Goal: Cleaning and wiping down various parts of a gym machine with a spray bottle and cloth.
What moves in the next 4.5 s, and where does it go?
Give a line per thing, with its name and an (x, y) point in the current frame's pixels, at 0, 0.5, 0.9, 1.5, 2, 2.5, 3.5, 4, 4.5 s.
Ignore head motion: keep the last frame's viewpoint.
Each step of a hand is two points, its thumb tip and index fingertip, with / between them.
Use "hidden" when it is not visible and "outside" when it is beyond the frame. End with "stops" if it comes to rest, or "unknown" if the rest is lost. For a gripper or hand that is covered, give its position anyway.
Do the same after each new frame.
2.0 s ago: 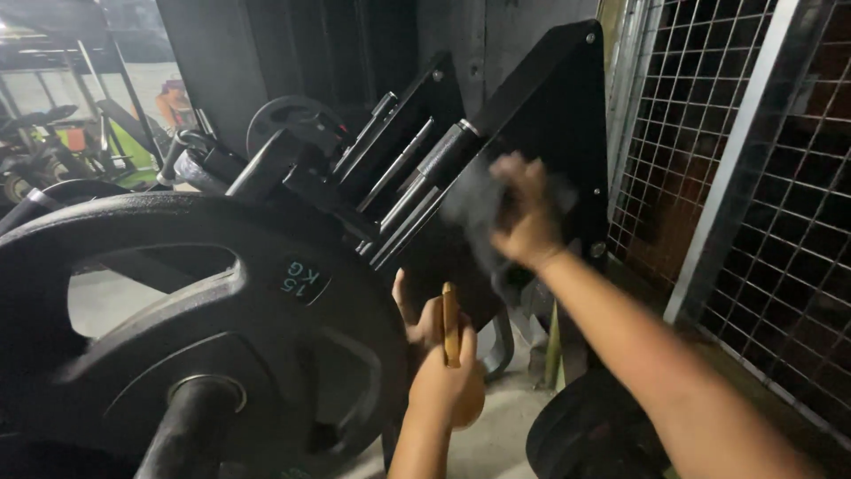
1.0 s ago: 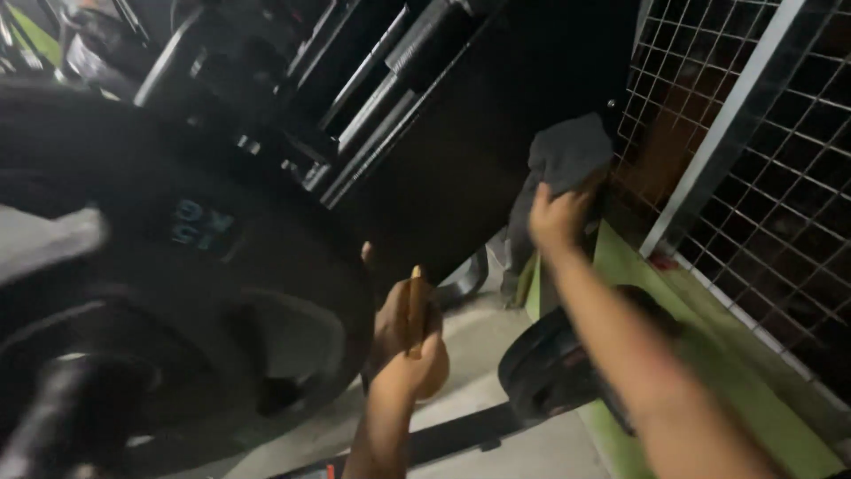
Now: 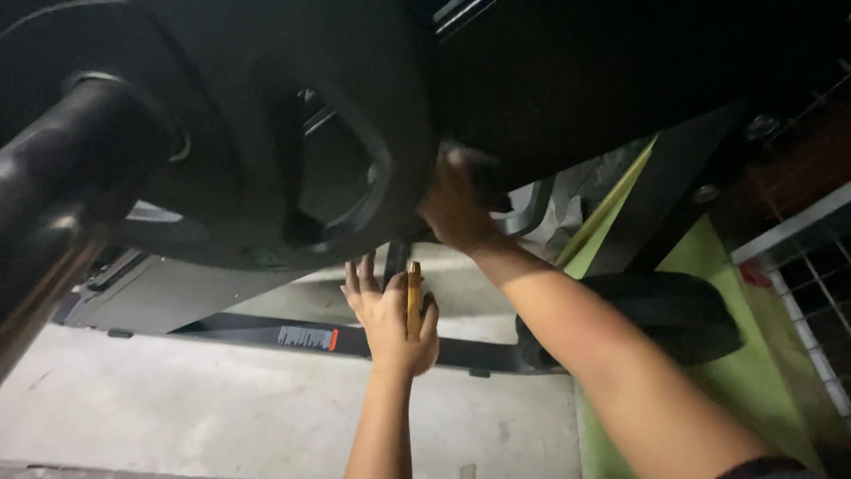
amber spray bottle: (420, 326) (356, 342) (305, 358) (190, 395) (170, 392) (11, 344) (92, 338) (31, 333) outside
gray cleaning cloth: (472, 173) (501, 249) (532, 115) (449, 179) (310, 193) (177, 207) (263, 244) (187, 194) (245, 232)
black 15 kg weight plate: (173, 113) (212, 84) (218, 77) (188, 95) (218, 57) stops
left hand: (430, 300)/(411, 270) (376, 321)/(364, 283) (293, 346)/(312, 310) (221, 362)/(230, 315) (193, 340)/(176, 302) (54, 305)/(72, 252) (124, 306)/(135, 261) (63, 292)/(79, 250) outside/(4, 248)
right hand: (421, 199)/(411, 167) (473, 216)/(471, 200) (488, 163)/(543, 136) (417, 225)/(418, 202) (399, 243)/(412, 216) (172, 231)/(138, 183) (274, 297)/(240, 268) (176, 234)/(199, 183) (233, 273)/(242, 239)

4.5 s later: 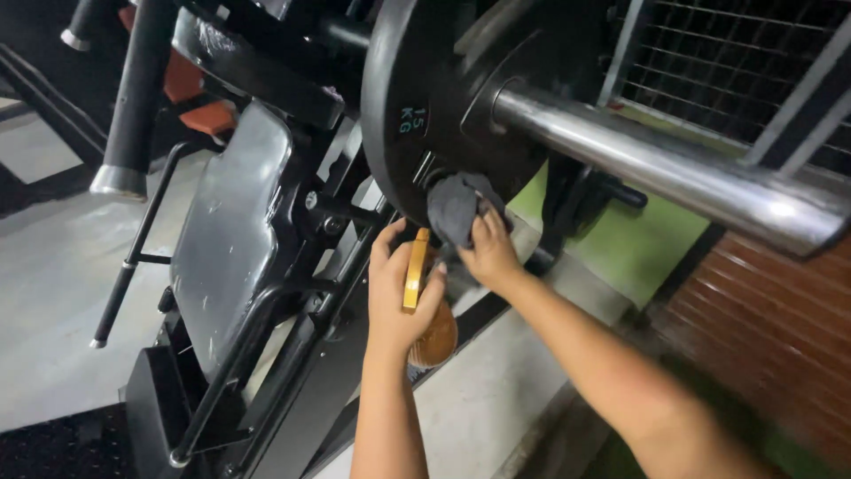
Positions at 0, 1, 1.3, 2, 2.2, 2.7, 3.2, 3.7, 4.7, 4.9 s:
amber spray bottle: (428, 313) (350, 283) (389, 232) (421, 226) (428, 225) (426, 226) (423, 224) (420, 228) (421, 239) (419, 237)
gray cleaning cloth: (459, 210) (468, 88) (532, 78) (530, 91) (508, 131) (505, 119) (504, 103) (500, 93) (479, 69) (521, 108)
left hand: (442, 274)/(431, 252) (373, 230)/(360, 192) (408, 176)/(402, 147) (439, 174)/(435, 146) (443, 175)/(437, 147) (441, 171)/(436, 141) (436, 170)/(428, 144) (435, 173)/(428, 146) (436, 190)/(436, 159) (436, 187)/(437, 160)
right hand: (460, 248)/(468, 209) (483, 89)/(489, 41) (516, 12)/outside (528, 8)/outside (495, 66)/(467, 36) (502, 69)/(476, 32) (492, 51)/(502, 1) (486, 54)/(478, 9) (467, 100)/(467, 60) (509, 70)/(509, 38)

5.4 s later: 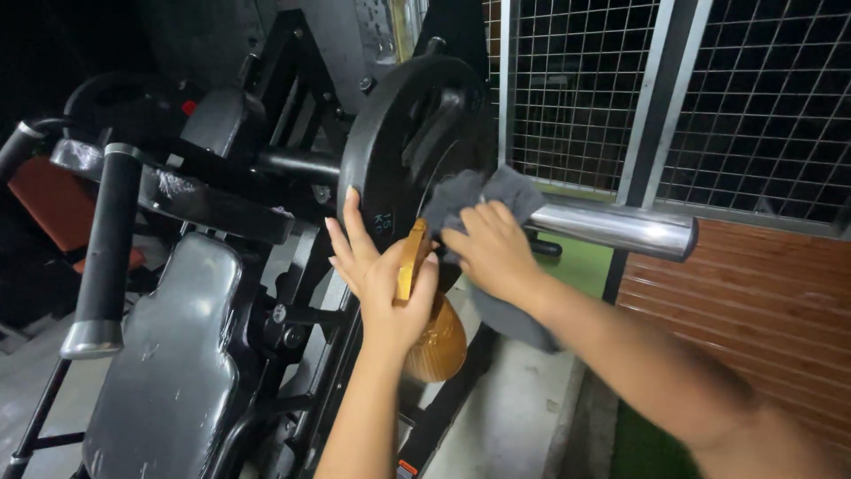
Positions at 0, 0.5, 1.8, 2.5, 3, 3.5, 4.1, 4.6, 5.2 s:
amber spray bottle: (429, 317) (448, 330) (559, 347) (592, 340) (581, 330) (535, 322) (332, 302) (279, 221) (306, 116)
gray cleaning cloth: (485, 220) (500, 198) (586, 256) (640, 241) (618, 270) (649, 205) (475, 230) (514, 190) (471, 48)
left hand: (434, 265)/(430, 243) (454, 287)/(442, 259) (565, 285)/(555, 256) (597, 284)/(595, 262) (585, 274)/(577, 248) (537, 267)/(531, 239) (339, 251)/(339, 232) (296, 156)/(299, 146) (314, 59)/(315, 58)
right hand: (464, 248)/(454, 230) (462, 198)/(454, 173) (561, 225)/(550, 191) (653, 214)/(628, 211) (644, 214)/(637, 198) (595, 228)/(608, 188) (449, 204)/(469, 153) (519, 163)/(540, 133) (451, 30)/outside

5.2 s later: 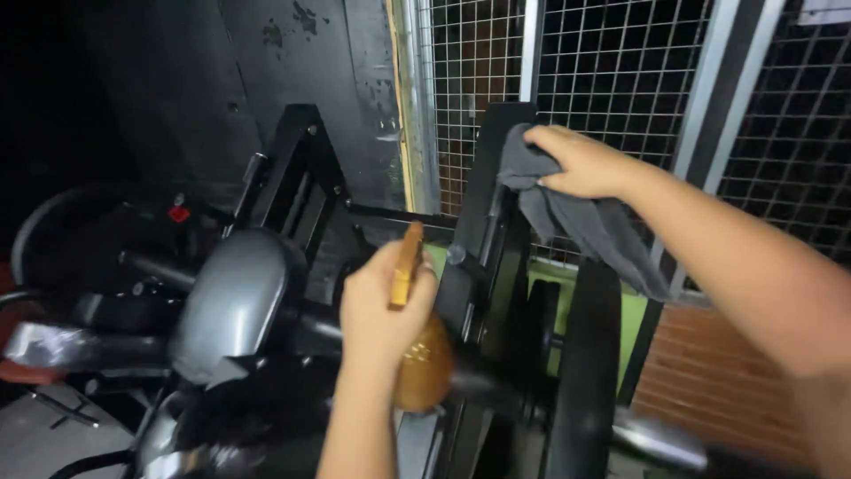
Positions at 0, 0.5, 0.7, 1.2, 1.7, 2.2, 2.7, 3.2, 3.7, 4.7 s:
amber spray bottle: (419, 339) (412, 261) (432, 245) (417, 250) (410, 280) (438, 288) (438, 288) (437, 278) (440, 276) (433, 275)
gray cleaning cloth: (565, 206) (548, 181) (541, 179) (473, 185) (472, 225) (483, 241) (481, 165) (490, 187) (489, 217) (503, 227)
left hand: (428, 267)/(421, 256) (442, 214)/(440, 199) (462, 198)/(456, 189) (431, 205)/(431, 197) (423, 239)/(424, 232) (451, 250)/(451, 240) (450, 248)/(449, 235) (445, 239)/(443, 229) (452, 237)/(449, 226) (432, 238)/(427, 224)
right hand: (541, 185)/(526, 140) (539, 161)/(536, 123) (535, 157)/(540, 118) (470, 194)/(468, 181) (485, 214)/(470, 213) (486, 265)/(462, 245) (492, 177)/(482, 163) (506, 194)/(493, 171) (508, 196)/(492, 190) (507, 239)/(488, 227)

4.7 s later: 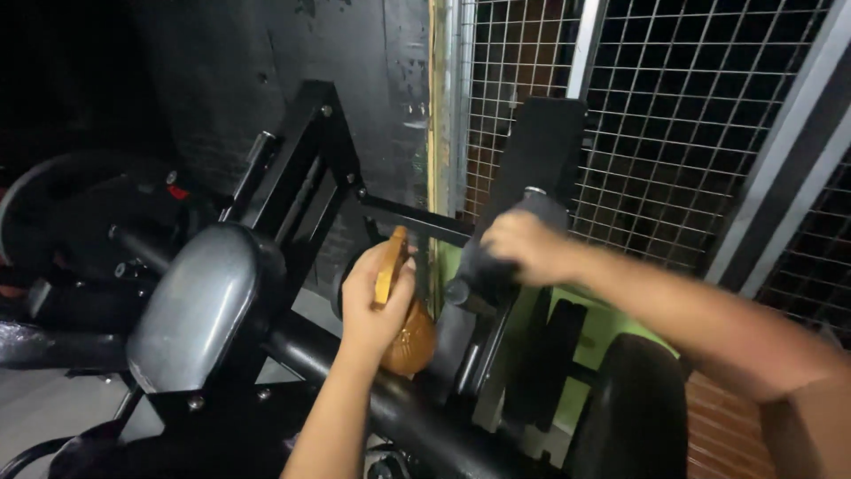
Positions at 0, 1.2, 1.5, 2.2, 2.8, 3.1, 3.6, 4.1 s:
amber spray bottle: (404, 317) (293, 446) outside outside outside outside outside outside
gray cleaning cloth: (512, 253) (461, 305) (474, 308) (407, 309) (424, 304) (432, 302) (405, 377) (353, 352)
left hand: (409, 268)/(406, 249) (294, 372)/(285, 336) outside/(237, 435) outside/(272, 456) outside/(296, 459) outside/(298, 461) outside/(294, 468) outside/(295, 456)
right hand: (514, 268)/(493, 251) (467, 296)/(456, 277) (473, 299)/(439, 284) (425, 304)/(404, 280) (466, 337)/(468, 330) (449, 300)/(446, 289) (407, 407)/(423, 376) (355, 377)/(358, 345)

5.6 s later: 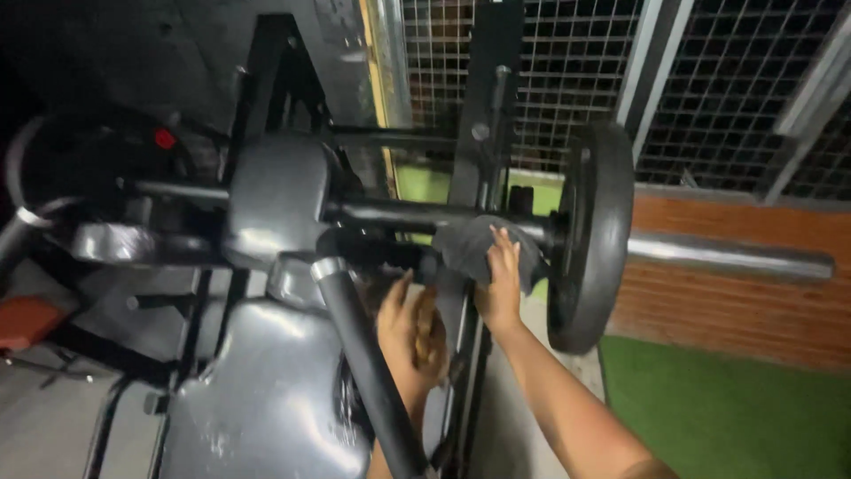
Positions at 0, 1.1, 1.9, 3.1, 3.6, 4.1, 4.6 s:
amber spray bottle: (425, 339) (431, 401) (425, 418) outside outside outside outside
gray cleaning cloth: (481, 247) (450, 291) (453, 346) (461, 374) (466, 418) (423, 412) (440, 387)
left hand: (430, 319)/(423, 285) (436, 394)/(424, 366) (422, 427)/(417, 417) outside/(422, 463) outside outside outside
right hand: (487, 273)/(491, 246) (447, 305)/(441, 295) (478, 356)/(466, 345) (464, 388)/(463, 366) (466, 444)/(468, 419) (433, 414)/(432, 408) (445, 403)/(440, 398)

